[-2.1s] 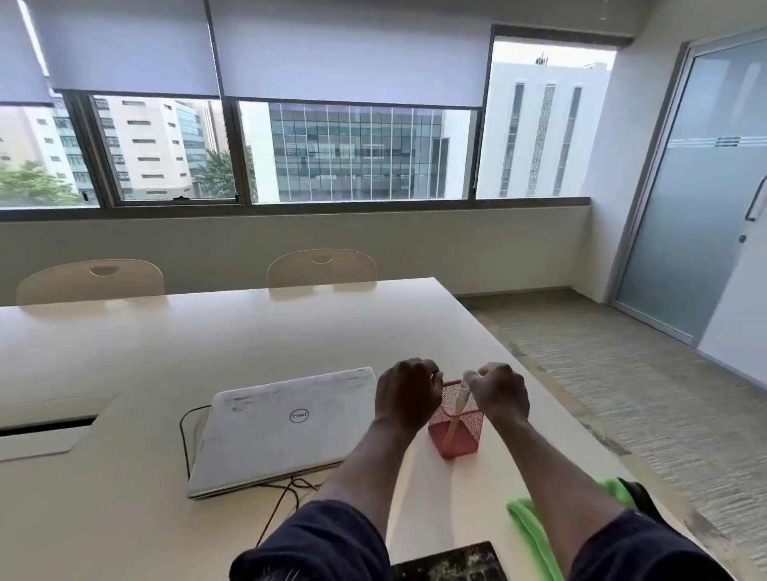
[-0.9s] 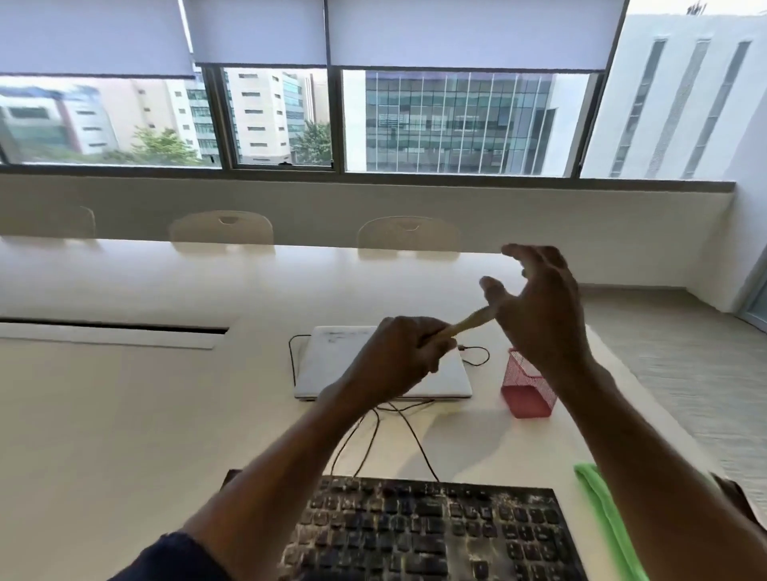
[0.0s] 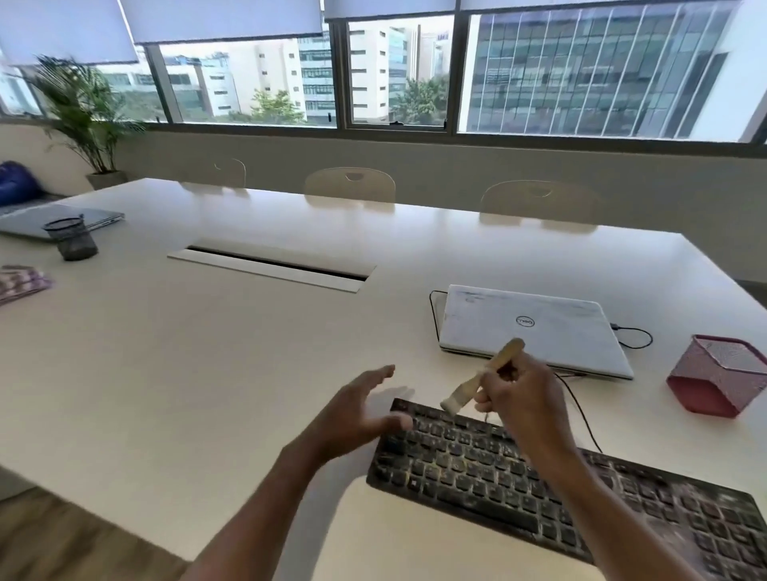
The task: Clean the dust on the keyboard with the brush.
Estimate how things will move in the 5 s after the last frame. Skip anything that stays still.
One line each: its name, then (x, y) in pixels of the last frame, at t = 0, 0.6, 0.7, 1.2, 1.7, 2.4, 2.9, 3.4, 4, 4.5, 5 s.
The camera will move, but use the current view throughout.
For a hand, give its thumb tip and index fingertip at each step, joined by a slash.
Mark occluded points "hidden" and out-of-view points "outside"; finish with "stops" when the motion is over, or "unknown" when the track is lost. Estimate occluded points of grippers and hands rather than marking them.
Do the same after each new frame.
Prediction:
small wooden-handled brush: (482, 377) (433, 377) (429, 375) (431, 376) (427, 370) (437, 378) (445, 377) (449, 373) (453, 383) (476, 387) (482, 383)
left hand: (417, 423)/(394, 370) (389, 490)/(391, 364) (386, 497)/(394, 366) (387, 495)/(392, 367) (389, 494)/(392, 367) (389, 497)/(394, 369) (386, 501)/(394, 368) (391, 506)/(397, 372) (400, 502)/(395, 371) (403, 499)/(396, 373) (404, 497)/(398, 376)
right hand: (483, 372)/(484, 377) (433, 372)/(429, 374) (428, 371)/(424, 373) (428, 371)/(425, 378) (427, 364)/(420, 373) (435, 366)/(434, 381) (444, 365)/(442, 380) (447, 365)/(447, 380) (451, 372)/(457, 392) (475, 378)/(476, 397) (480, 373)/(482, 382)

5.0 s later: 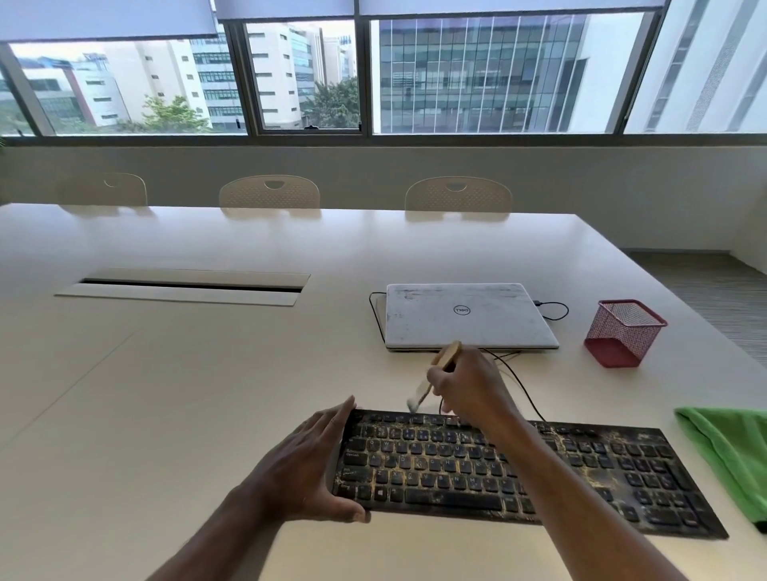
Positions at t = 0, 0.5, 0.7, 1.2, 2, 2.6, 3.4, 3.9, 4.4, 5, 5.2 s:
small wooden-handled brush: (433, 377) (430, 376) (452, 383) (459, 377) (477, 381) (500, 388) (522, 386) (522, 383) (541, 388) (555, 386) (580, 391)
right hand: (430, 369)/(433, 377) (428, 369)/(432, 376) (445, 373)/(452, 389) (457, 368)/(464, 385) (474, 370)/(477, 390) (494, 378)/(500, 397) (516, 379)/(526, 400) (517, 374)/(523, 388) (536, 380)/(540, 392) (549, 377)/(554, 385) (573, 378)/(580, 390)

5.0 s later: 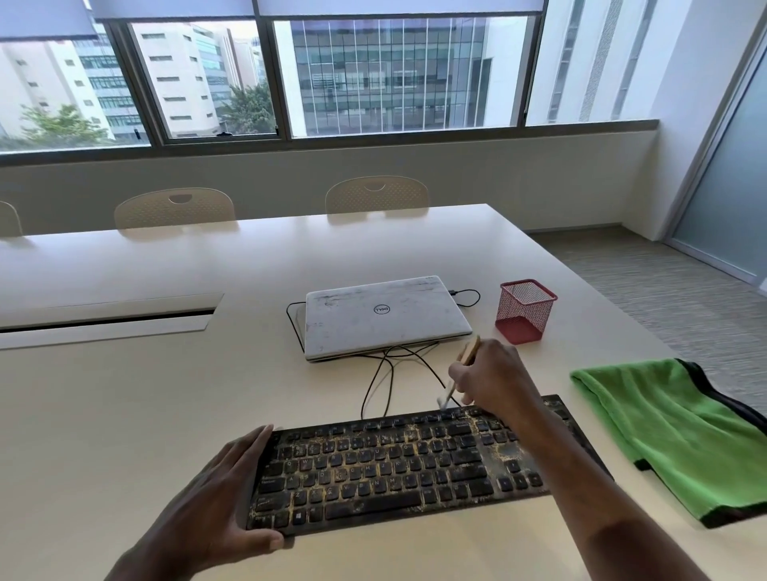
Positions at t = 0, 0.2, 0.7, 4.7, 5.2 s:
small wooden-handled brush: (460, 373) (483, 374) (481, 371) (548, 367) (537, 369)
right hand: (455, 365)/(460, 372) (475, 362)/(484, 372) (477, 361)/(482, 368) (539, 355)/(550, 370) (532, 359)/(543, 371)

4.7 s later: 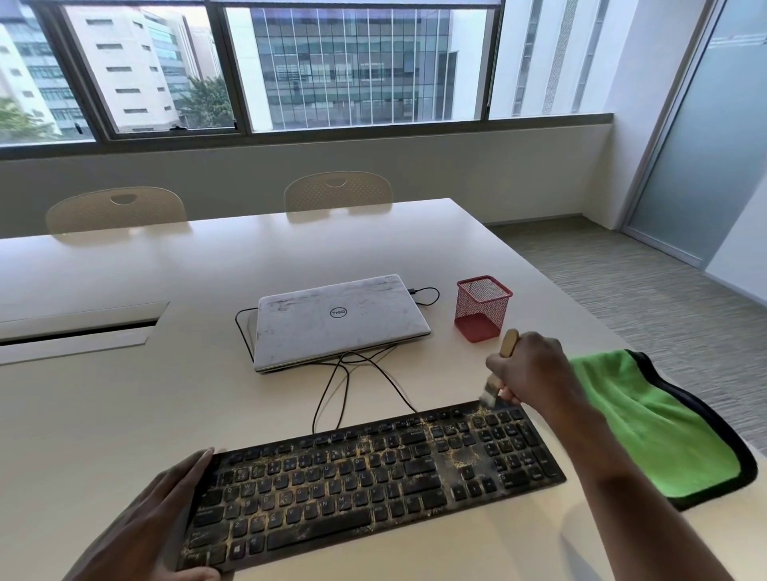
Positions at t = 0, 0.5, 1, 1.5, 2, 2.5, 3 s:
small wooden-handled brush: (500, 368) (489, 370) (493, 373) (496, 377) (482, 377) (488, 382) (481, 367)
right hand: (491, 356)/(502, 371) (484, 361)/(495, 372) (487, 361)/(499, 375) (487, 366)/(503, 376) (477, 366)/(486, 381) (489, 388)/(484, 387) (472, 359)/(480, 365)

